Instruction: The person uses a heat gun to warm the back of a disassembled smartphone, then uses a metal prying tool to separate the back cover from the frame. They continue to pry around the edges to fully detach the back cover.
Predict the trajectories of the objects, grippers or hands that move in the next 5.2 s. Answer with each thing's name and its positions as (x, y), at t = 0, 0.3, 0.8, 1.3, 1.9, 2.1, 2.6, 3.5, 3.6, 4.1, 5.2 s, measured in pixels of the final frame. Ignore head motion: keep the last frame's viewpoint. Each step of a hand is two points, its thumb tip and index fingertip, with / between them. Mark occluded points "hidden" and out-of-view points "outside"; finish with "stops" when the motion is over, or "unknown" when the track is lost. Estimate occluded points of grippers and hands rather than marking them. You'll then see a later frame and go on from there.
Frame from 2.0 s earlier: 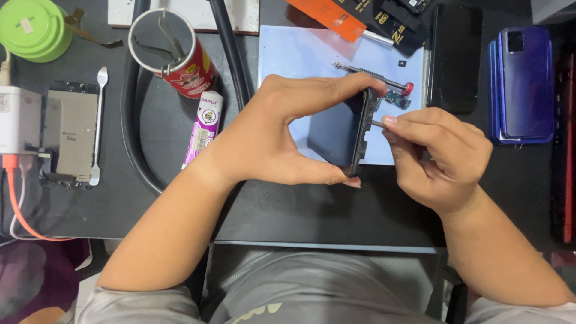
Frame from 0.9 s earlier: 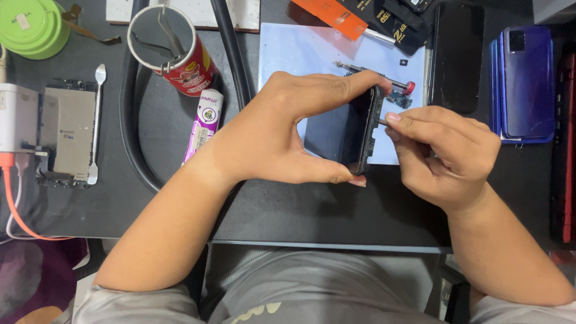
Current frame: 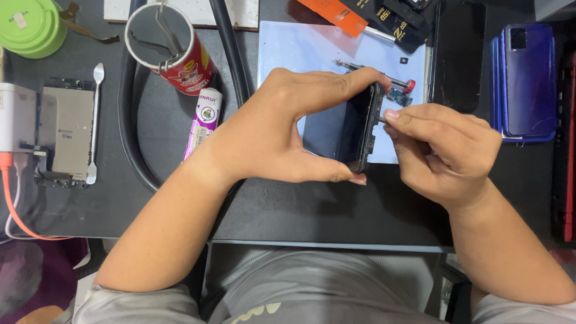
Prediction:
black disassembled smartphone: (344, 129) (343, 132) (344, 138) (341, 124) (268, 92) (291, 91) (280, 76) (283, 81) (288, 89) (321, 126) (331, 144)
metal tweezers: (389, 121) (388, 124) (389, 129) (397, 120) (345, 132) (353, 133) (367, 139) (381, 130) stops
silver-handled prying knife: (377, 32) (377, 32) (377, 32) (377, 32) (377, 32) (377, 32) (377, 32) (448, 47) (470, 42) (497, 60) (486, 136)
left hand: (356, 183)/(384, 72) (356, 185)/(383, 74) (356, 191)/(384, 86) (355, 170)/(369, 68) (235, 3)/(294, 16) (280, 21)/(298, 28) (237, 5)/(275, 4) outside outside/(328, 9) (302, 58)/(374, 80) (320, 76)/(380, 106)
right hand: (391, 119)/(391, 111) (392, 121)/(390, 111) (389, 124)/(394, 118) (385, 117)/(393, 108) (339, 140)/(329, 123) (334, 136)/(333, 123) (337, 120)/(346, 98) (482, 31)/(470, 50) (519, 24)/(495, 43) (491, 59)/(484, 55) (401, 108)/(419, 101)

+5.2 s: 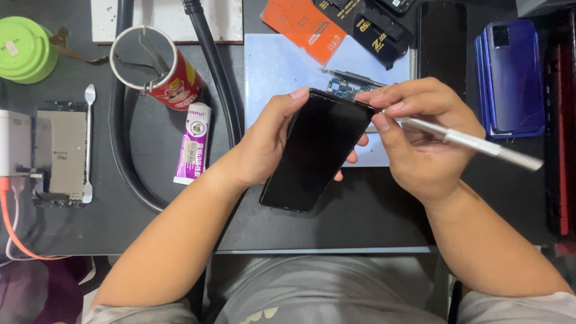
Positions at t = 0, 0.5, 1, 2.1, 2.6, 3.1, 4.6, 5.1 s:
black disassembled smartphone: (315, 150) (314, 152) (314, 154) (310, 162) (310, 164) (311, 163) (316, 162) (316, 165)
silver-handled prying knife: (459, 138) (461, 128) (442, 170) (454, 118) (457, 156) (453, 127) (449, 189) (447, 146)
left hand: (299, 86)/(360, 111) (301, 89)/(360, 115) (311, 95)/(360, 122) (313, 106)/(350, 143) (307, 105)/(350, 135) (313, 108)/(353, 142) (314, 120)/(352, 154) (314, 121)/(353, 158)
right hand: (379, 113)/(395, 106) (382, 113)/(400, 105) (365, 121)/(386, 123) (374, 122)/(391, 121) (368, 132)/(385, 129) (374, 125)/(390, 125) (363, 157)/(384, 152) (378, 138)/(395, 137)

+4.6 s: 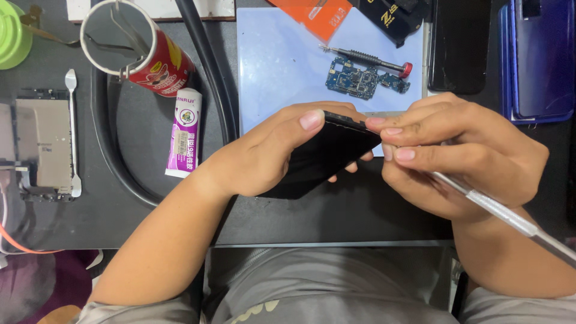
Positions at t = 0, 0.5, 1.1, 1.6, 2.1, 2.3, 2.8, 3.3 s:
black disassembled smartphone: (320, 157) (319, 160) (318, 162) (319, 163) (319, 165) (318, 165) (314, 120) (306, 93)
silver-handled prying knife: (486, 202) (486, 144) (483, 188) (483, 178) (479, 186) (479, 160) (455, 62) (451, 25)
left hand: (317, 109)/(362, 145) (316, 110)/(363, 150) (315, 114)/(366, 148) (315, 120)/(366, 150) (316, 121)/(365, 155) (314, 120)/(365, 150) (291, 44)/(361, 67) outside/(355, 46)
right hand: (375, 150)/(401, 146) (394, 127)/(415, 127) (388, 143)/(412, 143) (388, 141)/(412, 141) (387, 144)/(409, 145) (386, 136)/(407, 137) (374, 61)/(383, 50) (372, 36)/(369, 24)

